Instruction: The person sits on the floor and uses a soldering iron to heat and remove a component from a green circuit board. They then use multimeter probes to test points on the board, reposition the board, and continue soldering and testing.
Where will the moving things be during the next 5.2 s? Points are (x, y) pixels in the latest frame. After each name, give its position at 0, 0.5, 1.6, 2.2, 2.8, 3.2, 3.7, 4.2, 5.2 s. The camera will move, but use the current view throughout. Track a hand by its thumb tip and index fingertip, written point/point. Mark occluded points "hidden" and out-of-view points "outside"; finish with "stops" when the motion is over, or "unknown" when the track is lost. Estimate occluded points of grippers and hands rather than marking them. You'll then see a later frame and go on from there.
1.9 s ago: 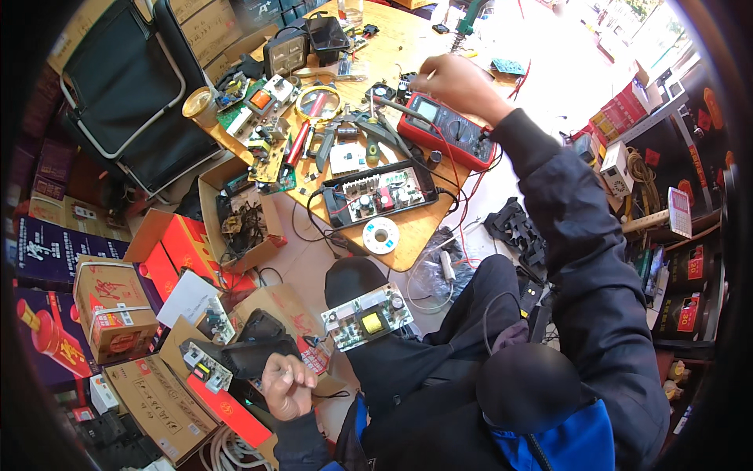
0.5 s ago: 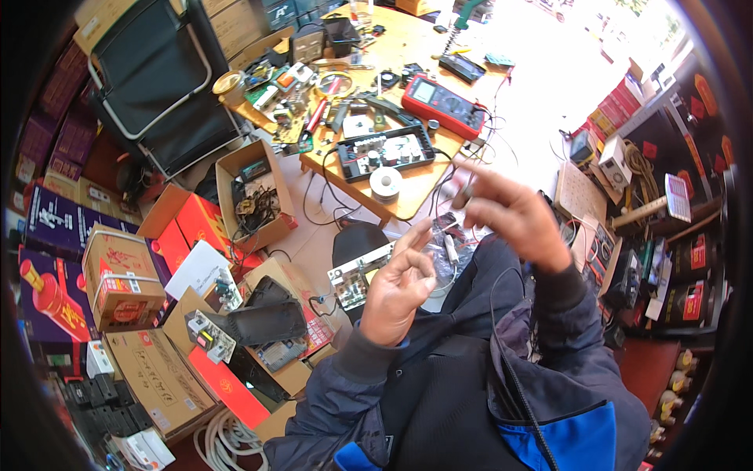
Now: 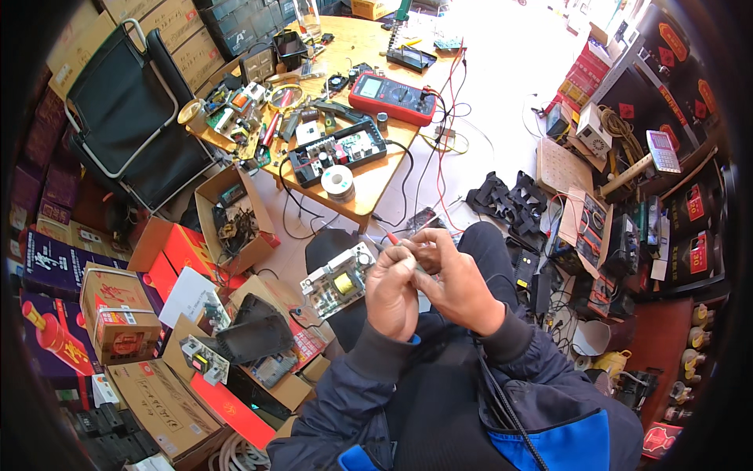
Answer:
pair of multimeter probes: (409, 254) (464, 265) (486, 290) (484, 291) (486, 292) (487, 294) (487, 294) (483, 298) (478, 291)
left hand: (406, 264)/(406, 255) (451, 268)/(456, 258) (436, 308)/(443, 303) (437, 308)/(444, 305) (439, 309)/(448, 306) (443, 315)/(448, 312) (444, 314)/(452, 310) (444, 316)/(452, 311) (432, 312)/(442, 306)
right hand: (412, 273)/(418, 240) (491, 270)/(466, 228) (500, 277)/(476, 277) (498, 278)/(475, 279) (500, 276)/(477, 280) (499, 276)/(476, 283) (501, 276)/(478, 282) (498, 281)/(477, 284) (491, 275)/(469, 278)

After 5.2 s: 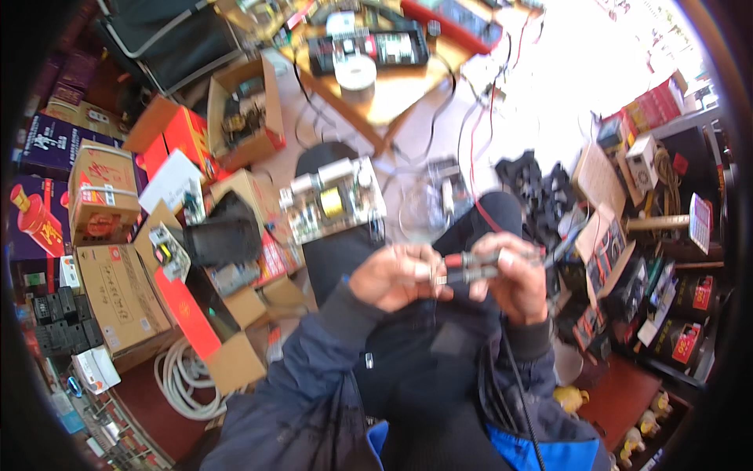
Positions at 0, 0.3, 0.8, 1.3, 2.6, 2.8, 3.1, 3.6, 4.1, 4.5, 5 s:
pair of multimeter probes: (482, 266) (486, 263) (485, 264) (485, 264) (376, 6) hidden hidden hidden hidden hidden hidden
small electronic component with wire leads: (434, 274) (432, 269) (433, 269) (434, 269) (355, 281) (341, 269) (364, 274) (384, 278) (382, 270) (382, 260) (362, 257)
left hand: (421, 270)/(435, 268) (421, 266)/(433, 266) (423, 265)/(435, 265) (426, 265)/(436, 265) (343, 280)/(353, 279) (331, 270)/(338, 271) (354, 271)/(364, 266) (369, 274)/(382, 267) (368, 268)/(380, 264) (367, 260)/(378, 257) (351, 262)/(356, 257)
right hand: (505, 253)/(478, 247) (510, 247)/(483, 244) (507, 251)/(481, 244) (508, 249)/(482, 244) outside (433, 54)/(415, 48) (365, 288)/(353, 255) (385, 288)/(384, 270) (383, 279)/(378, 261) (382, 270)/(377, 251) (400, 228)/(399, 209)

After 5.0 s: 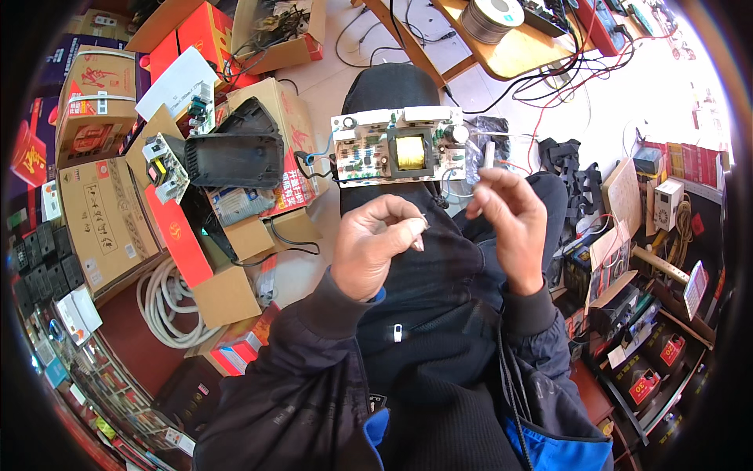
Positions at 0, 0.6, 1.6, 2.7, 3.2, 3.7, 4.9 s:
power supply circuit board with yellow transformer: (400, 148) (400, 147) (397, 149) (316, 183) (297, 187) (301, 188) (342, 175)
small electronic component with wire leads: (426, 223) (378, 204) (380, 184) hidden hidden hidden hidden
left hand: (412, 225)/(418, 220) (367, 207)/(368, 199) (369, 193)/(371, 183) (267, 228)/(280, 158) (241, 242)/(257, 158) (238, 250)/(245, 154) (267, 214)/(304, 145)
right hand: (474, 198)/(475, 175) (458, 174)/(453, 155) (435, 200)/(433, 166) (354, 229)/(318, 116) (342, 237)/(295, 136) (351, 247)/(317, 132) (375, 228)/(369, 126)

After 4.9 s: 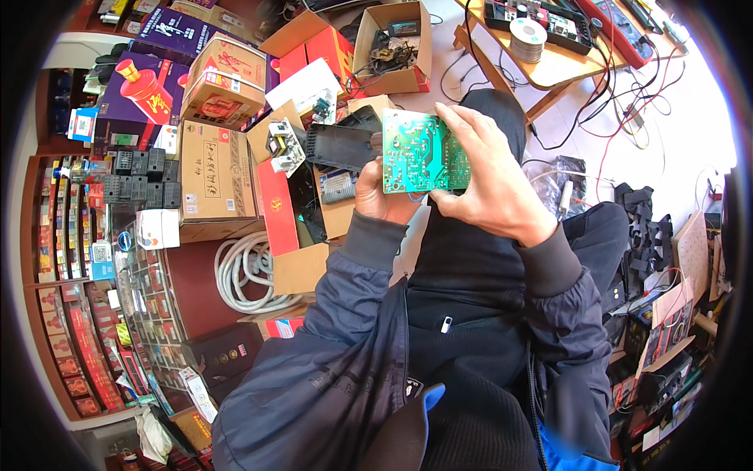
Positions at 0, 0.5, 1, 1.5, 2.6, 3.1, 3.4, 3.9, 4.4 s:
power supply circuit board with yellow transformer: (425, 151) (423, 152) (466, 144) (523, 159) (529, 177) (534, 181) (538, 186) (535, 185) (538, 179)
left hand: (366, 166)/(402, 131) (370, 166)/(402, 131) (433, 147)/(448, 135) (500, 175)/(503, 167) (519, 216)/(522, 211) (514, 208)/(514, 199) (519, 208)/(517, 201) (519, 219)/(520, 209) (525, 213)/(524, 204)
right hand: (443, 189)/(443, 109) (447, 189)/(442, 111) (482, 186)/(479, 94) (522, 204)/(540, 116) (528, 225)/(557, 143) (536, 225)/(567, 148) (539, 233)/(578, 154) (545, 241)/(579, 171) (546, 236)/(579, 166)

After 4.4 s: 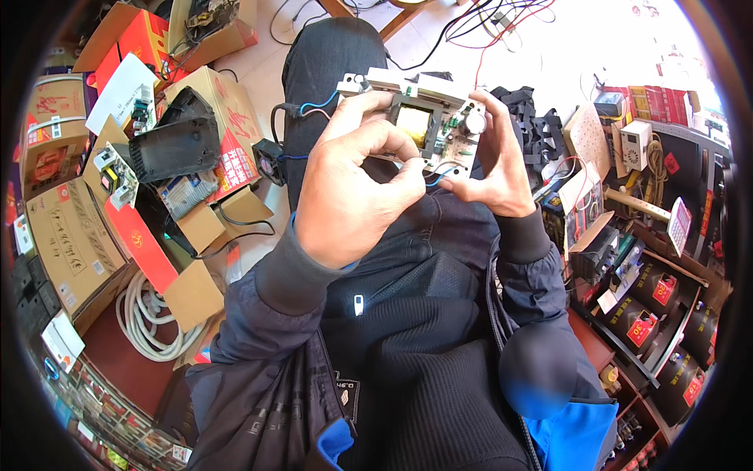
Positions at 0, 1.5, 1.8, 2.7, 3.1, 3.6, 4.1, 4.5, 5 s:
power supply circuit board with yellow transformer: (418, 122) (364, 120) (362, 119) (354, 121) stops
small electronic component with wire leads: (424, 161) hidden hidden hidden (403, 178) (428, 172) (435, 170) (437, 175) (438, 181)
left hand: (412, 170)/(407, 159) (373, 165)/(366, 154) (366, 166)/(359, 155) (395, 185)/(394, 196) (390, 170)/(390, 179) (414, 170)/(419, 167) (423, 169)/(424, 170) (425, 173)/(426, 177) (428, 177)/(428, 183)
right hand: (442, 183)/(464, 90) (392, 172)/(408, 81) (393, 173)/(416, 86) (418, 202)/(424, 195) (413, 195)/(421, 181) (439, 177)/(433, 175) (462, 174)/(448, 173) (447, 180)/(438, 179) (449, 186)/(439, 186)

